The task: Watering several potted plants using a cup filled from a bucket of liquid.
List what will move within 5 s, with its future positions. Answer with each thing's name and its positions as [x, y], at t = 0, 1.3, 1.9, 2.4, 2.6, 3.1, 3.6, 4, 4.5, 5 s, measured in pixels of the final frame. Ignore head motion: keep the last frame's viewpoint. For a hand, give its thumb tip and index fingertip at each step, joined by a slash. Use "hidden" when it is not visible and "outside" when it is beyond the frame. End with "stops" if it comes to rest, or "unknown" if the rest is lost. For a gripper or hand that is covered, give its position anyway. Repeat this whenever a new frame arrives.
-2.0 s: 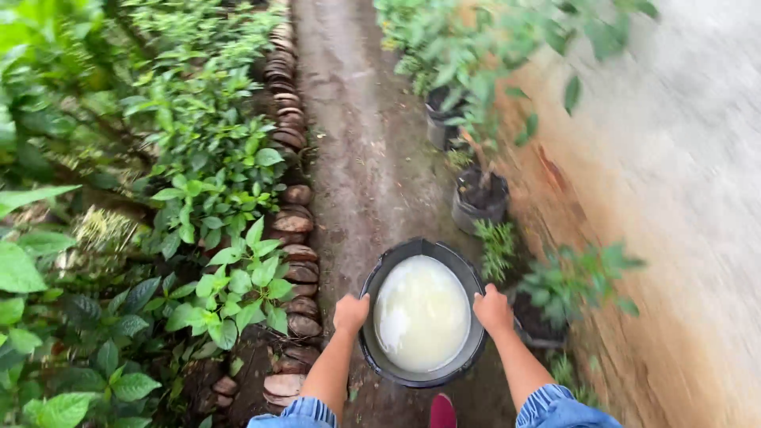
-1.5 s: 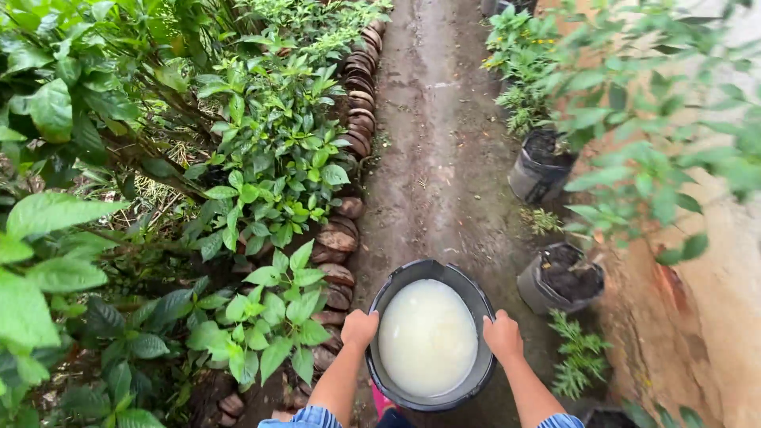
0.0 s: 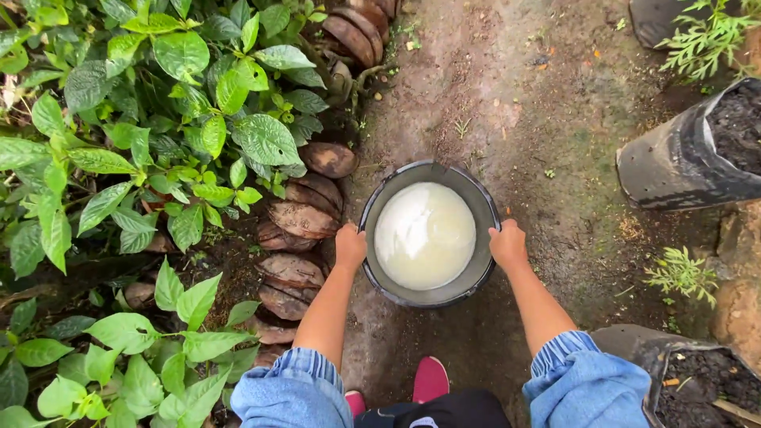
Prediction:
clear plastic cup: hidden hidden [415, 248] [346, 239] [311, 263] [271, 350] [254, 369] [235, 347] [232, 342] [228, 321]
left hand: [363, 232]/[356, 232] [333, 266]/[321, 251] [296, 310]/[281, 293] [269, 364]/[259, 328] [242, 383]/[242, 351] outside/[165, 388] [102, 425]/[129, 381] [103, 414]/[110, 388] [97, 424]/[105, 392] [99, 427]/[108, 395]
right hand: [488, 230]/[502, 227] [454, 233]/[452, 225] [425, 262]/[437, 264] [367, 251]/[377, 249] [332, 274]/[343, 272] [290, 357]/[298, 356] [271, 375]/[278, 375] [251, 352]/[257, 351] [244, 344]/[250, 344] [241, 330]/[244, 327]

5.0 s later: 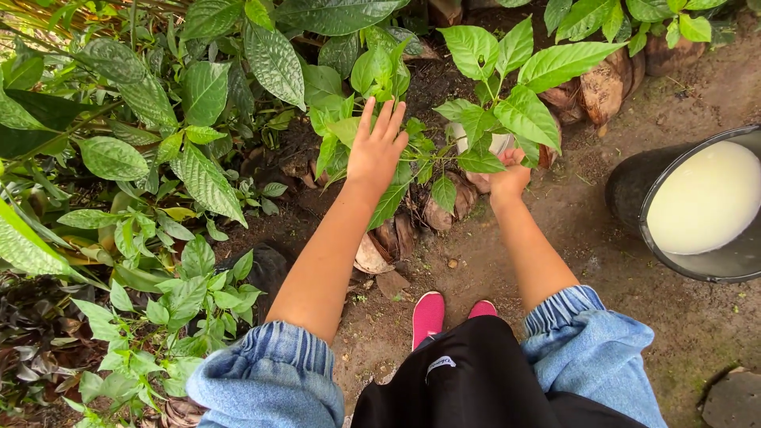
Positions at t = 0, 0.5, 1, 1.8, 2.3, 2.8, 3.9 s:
clear plastic cup: [485, 140] [513, 152] [650, 183] [685, 215] [710, 201] [689, 89] [283, 291]
left hand: [381, 155]/[397, 133] [399, 168]/[413, 142] [545, 214]/[560, 188] [578, 190]/[584, 168] [574, 204]/[578, 182] [531, 203]/[527, 186] [253, 293]/[257, 278]
right hand: [489, 157]/[499, 157] [514, 169]/[522, 175] [651, 208]/[661, 217] [682, 223]/[691, 230] [699, 224]/[712, 229] [714, 125]/[736, 130] [308, 290]/[311, 290]

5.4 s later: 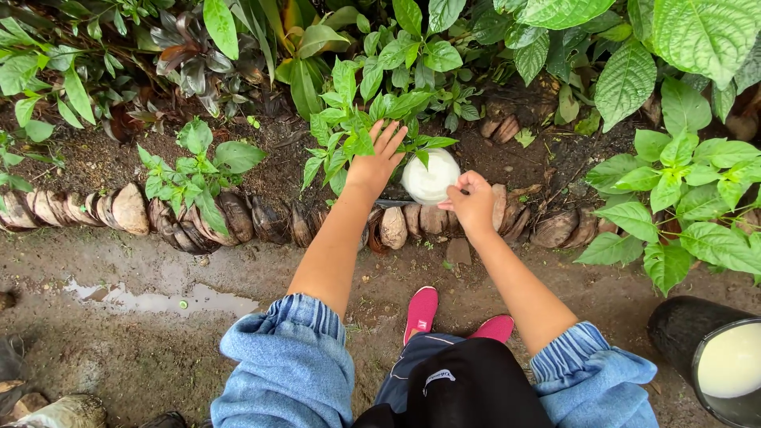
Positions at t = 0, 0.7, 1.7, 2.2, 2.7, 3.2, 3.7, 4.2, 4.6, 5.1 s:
clear plastic cup: [430, 176] [433, 165] [401, 181] [422, 181] [467, 151] [581, 176] [748, 267] outside outside outside
left hand: [384, 168]/[400, 152] [393, 174]/[404, 158] [390, 181]/[402, 156] [385, 183]/[399, 153] [402, 175]/[413, 151] [541, 187]/[548, 164] [713, 256]/[728, 244] outside outside outside
right hand: [450, 187]/[455, 188] [450, 175]/[457, 177] [413, 189]/[419, 190] [437, 188]/[444, 192] [480, 172]/[485, 175] [593, 201]/[596, 206] [750, 295]/[753, 303] outside outside outside

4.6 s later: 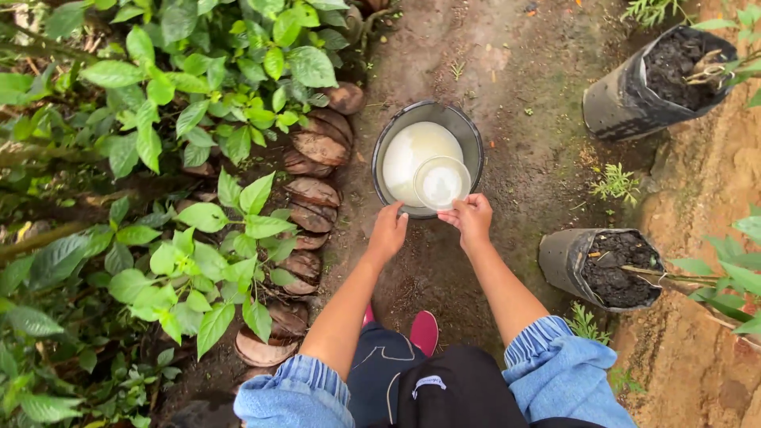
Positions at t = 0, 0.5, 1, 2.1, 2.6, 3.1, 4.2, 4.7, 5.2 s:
clear plastic cup: [441, 183] [443, 161] [439, 178] [413, 177] [428, 134] [444, 90] outside outside outside
left hand: [405, 216]/[401, 203] [406, 178]/[403, 168] [399, 174]/[401, 167] [393, 174]/[394, 163] [402, 138]/[396, 132] [411, 96]/[404, 86] outside outside outside
right hand: [455, 199]/[461, 199] [451, 178]/[457, 181] [450, 187]/[457, 187] [427, 188]/[434, 187] [448, 145]/[454, 143] [476, 106]/[481, 103] outside outside outside

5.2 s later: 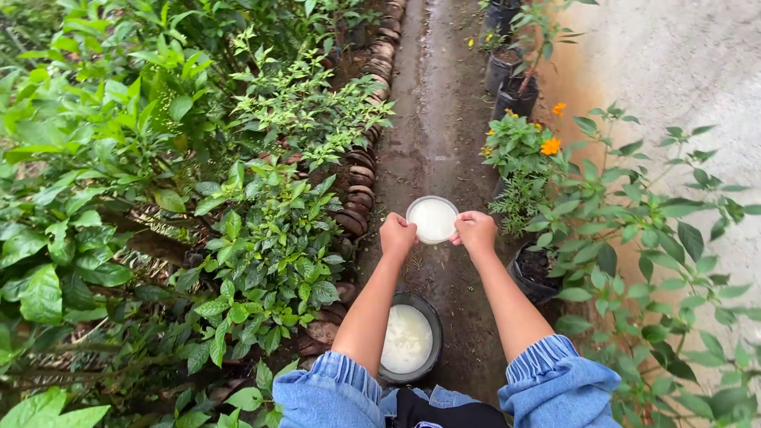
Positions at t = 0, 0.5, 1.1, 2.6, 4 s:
clear plastic cup: [432, 220] [425, 211] [396, 180] [393, 123] [422, 55]
left hand: [410, 225]/[405, 226] [406, 217]/[400, 219] [374, 185]/[370, 184] [376, 126]/[370, 125] [406, 59]/[402, 59]
right hand: [456, 221]/[455, 219] [448, 210]/[447, 209] [418, 184]/[418, 183] [414, 121]/[414, 123] [437, 53]/[439, 54]

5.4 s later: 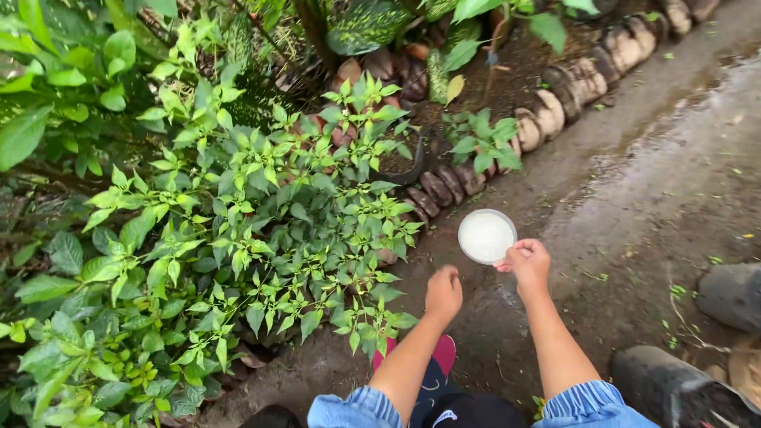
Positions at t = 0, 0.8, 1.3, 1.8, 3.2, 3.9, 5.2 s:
clear plastic cup: [486, 235] [419, 243] [373, 243] [341, 248] [363, 240] [447, 211] [437, 171]
left hand: [457, 279]/[455, 271] [318, 252]/[327, 234] [311, 243]/[323, 228] [313, 240]/[324, 223] [332, 245]/[334, 232] [424, 260]/[418, 239] [423, 192]/[417, 187]
right hand: [509, 249]/[516, 244] [436, 249]/[439, 246] [389, 247]/[393, 244] [354, 253]/[359, 249] [375, 251]/[375, 250] [462, 226]/[465, 223] [453, 179]/[456, 178]

